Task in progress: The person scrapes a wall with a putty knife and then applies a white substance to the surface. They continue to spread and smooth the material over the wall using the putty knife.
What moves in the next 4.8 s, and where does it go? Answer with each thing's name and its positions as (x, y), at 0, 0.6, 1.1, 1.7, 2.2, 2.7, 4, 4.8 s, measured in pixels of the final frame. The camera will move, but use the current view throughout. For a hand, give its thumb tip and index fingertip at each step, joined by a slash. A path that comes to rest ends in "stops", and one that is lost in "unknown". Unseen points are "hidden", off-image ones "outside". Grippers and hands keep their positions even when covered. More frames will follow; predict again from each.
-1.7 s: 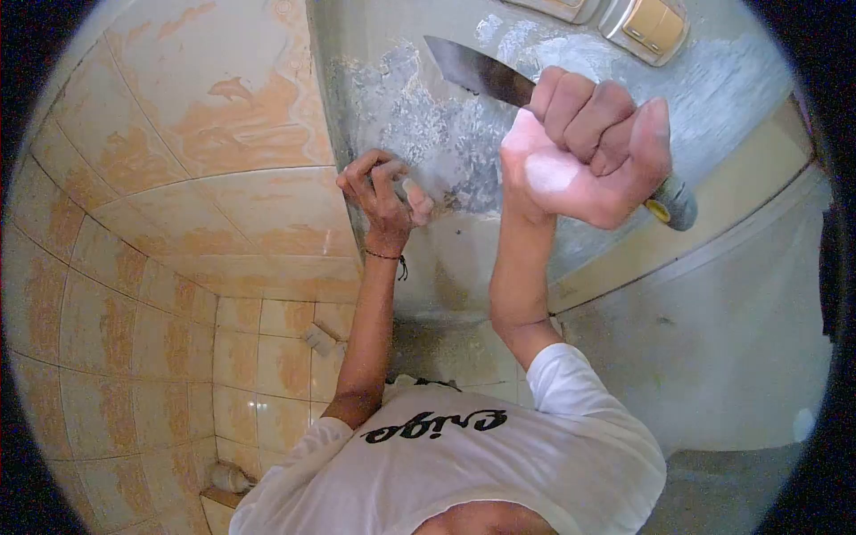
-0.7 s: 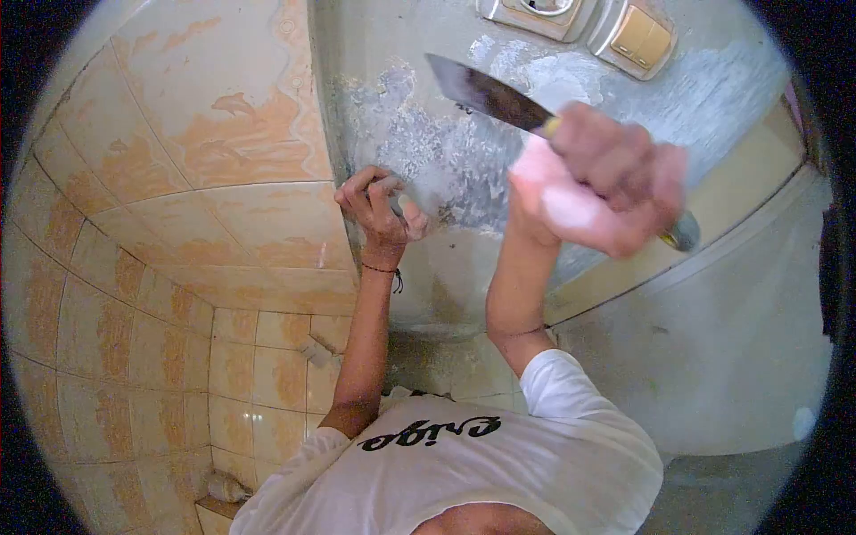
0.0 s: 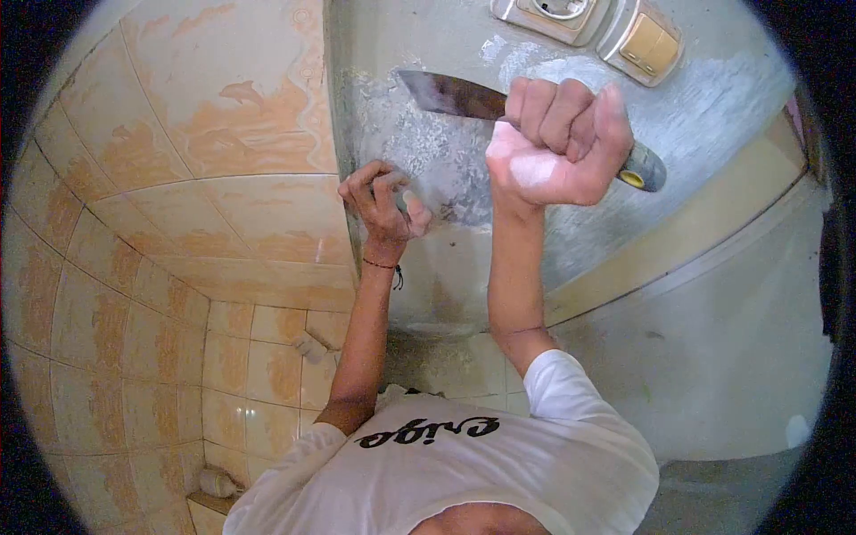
putty knife with grey and yellow handle: (500, 106) (476, 90) (428, 83) (454, 83) (445, 90) (488, 99) (463, 98) (412, 93)
right hand: (634, 114)/(595, 160) (634, 145)/(566, 180) (591, 99)/(536, 150) (606, 138)/(547, 172) (629, 165)/(561, 187) (640, 135)/(573, 174) (543, 132)/(540, 153) (543, 76)/(496, 99)

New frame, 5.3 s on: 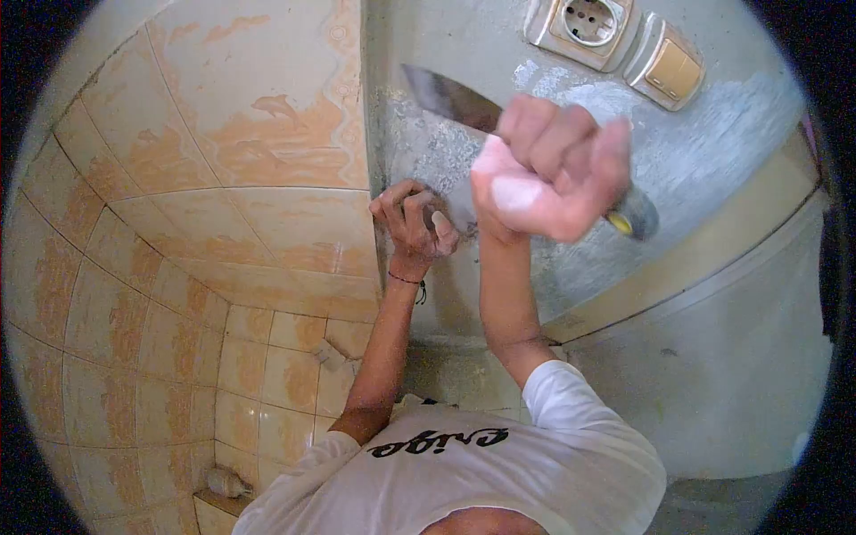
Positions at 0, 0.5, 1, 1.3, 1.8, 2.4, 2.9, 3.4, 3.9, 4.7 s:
putty knife with grey and yellow handle: (496, 120) (514, 135) (540, 148) (541, 149) (521, 140) (528, 140) (498, 139) (492, 131) (549, 151) (536, 146)
right hand: (653, 170)/(599, 194) (651, 201)/(589, 226) (648, 205)/(603, 218) (657, 200)/(596, 222) (642, 202)/(580, 221) (657, 177)/(585, 217) (633, 178)/(573, 214) (636, 166)/(579, 197) (662, 185)/(600, 214) (647, 181)/(590, 213)

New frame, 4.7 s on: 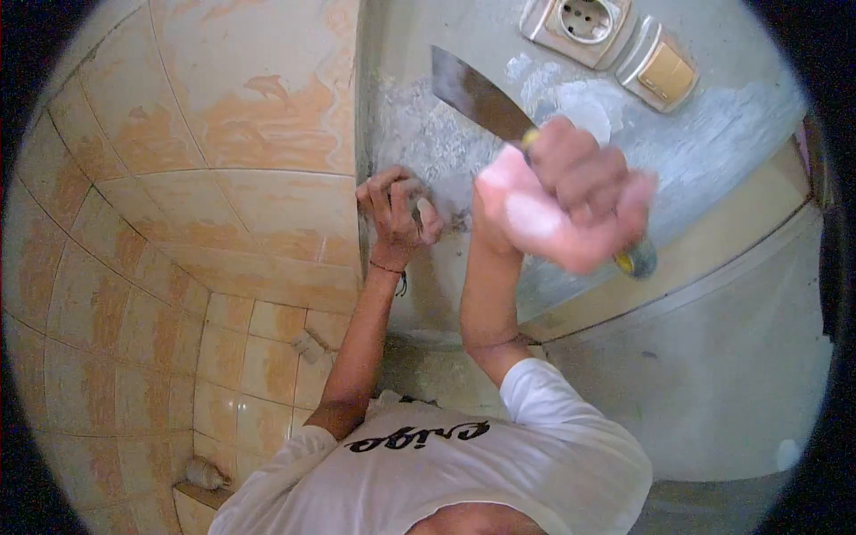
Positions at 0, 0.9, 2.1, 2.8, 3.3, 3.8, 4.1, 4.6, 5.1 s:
putty knife with grey and yellow handle: (527, 135) (522, 150) (495, 113) (504, 116) (510, 118) (518, 123) (518, 131) (512, 121) (507, 146)
right hand: (638, 175)/(578, 205) (645, 196)/(584, 223) (650, 170)/(589, 208) (647, 176)/(581, 204) (615, 150)/(564, 184) (617, 161)/(563, 186) (620, 169)/(570, 189) (634, 163)/(589, 185) (501, 221)/(556, 170)

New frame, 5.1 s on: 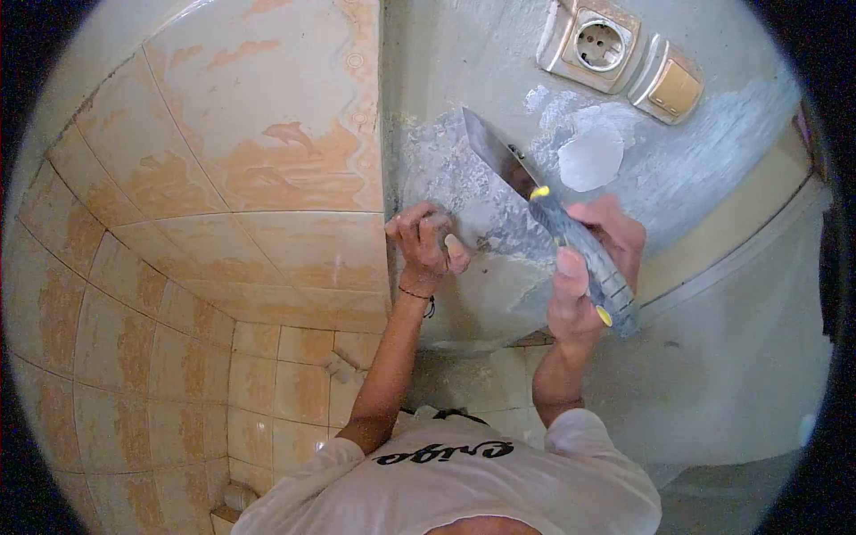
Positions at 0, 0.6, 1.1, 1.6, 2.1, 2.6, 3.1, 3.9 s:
putty knife with grey and yellow handle: (538, 194) (511, 270) (539, 284) (498, 226) (492, 221) (489, 224) stops
left hand: (458, 238)/(442, 223) (466, 235)/(439, 219) (449, 217)/(426, 204) (460, 211)/(421, 168) (461, 212)/(428, 167) (461, 213)/(427, 169) (456, 211)/(422, 166) (456, 205)/(427, 169)
right hand: (537, 268)/(581, 213) (547, 337)/(526, 308) (546, 314)/(533, 245) (519, 239)/(497, 193) (512, 231)/(490, 185) (513, 234)/(494, 189) (509, 238)/(492, 191) (506, 236)/(489, 191)

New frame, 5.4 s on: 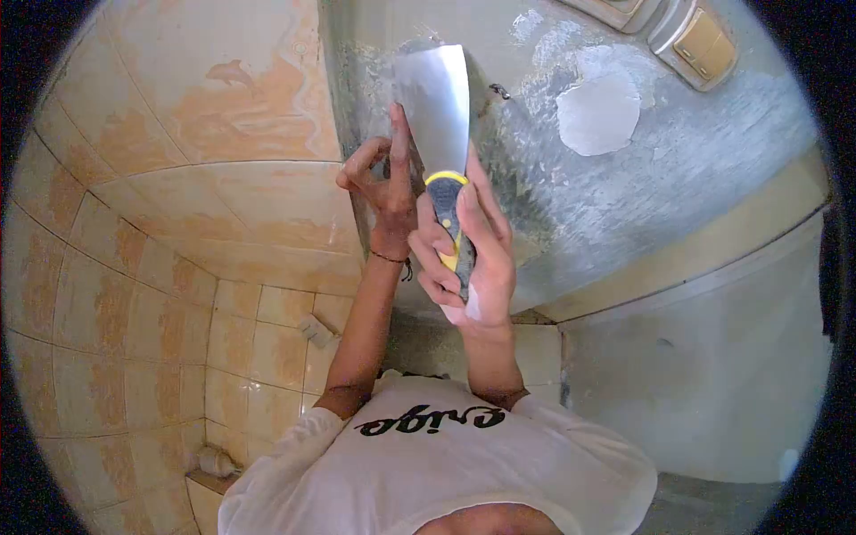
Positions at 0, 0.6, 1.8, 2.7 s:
left hand: (405, 160)/(398, 117) (411, 153)/(395, 113) (425, 155)/(395, 109) (419, 155)/(398, 116)

